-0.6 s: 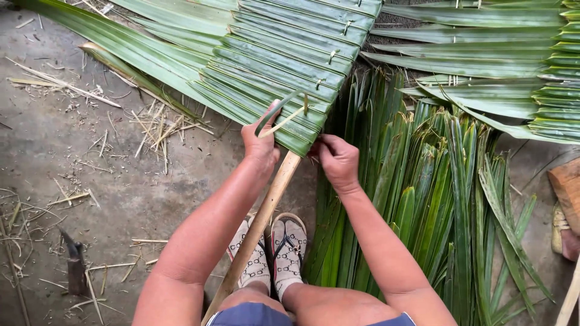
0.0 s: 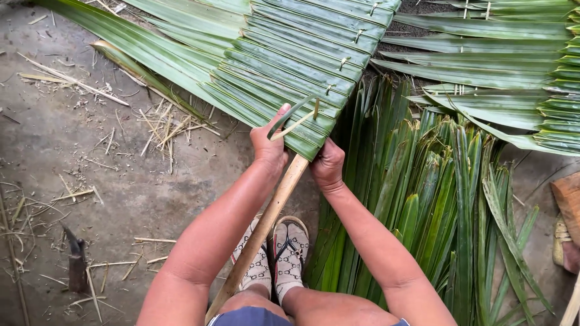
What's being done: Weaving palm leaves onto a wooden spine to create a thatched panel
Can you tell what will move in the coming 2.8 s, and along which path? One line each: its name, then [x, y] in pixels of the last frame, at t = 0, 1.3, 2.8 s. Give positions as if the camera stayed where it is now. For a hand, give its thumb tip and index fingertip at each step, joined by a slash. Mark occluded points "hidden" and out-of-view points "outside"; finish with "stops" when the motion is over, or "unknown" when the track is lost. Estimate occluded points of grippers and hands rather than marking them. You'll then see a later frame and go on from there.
thin binding strip: [299, 113] [325, 142] [307, 133]
palm leaf panel on wooden spine: [290, 71] [284, 76] [280, 83]
left hand: [285, 108]/[280, 117] [294, 127]/[281, 132] [309, 145]/[295, 154]
right hand: [307, 143]/[305, 143] [316, 153]/[317, 160] [296, 174]/[299, 172]

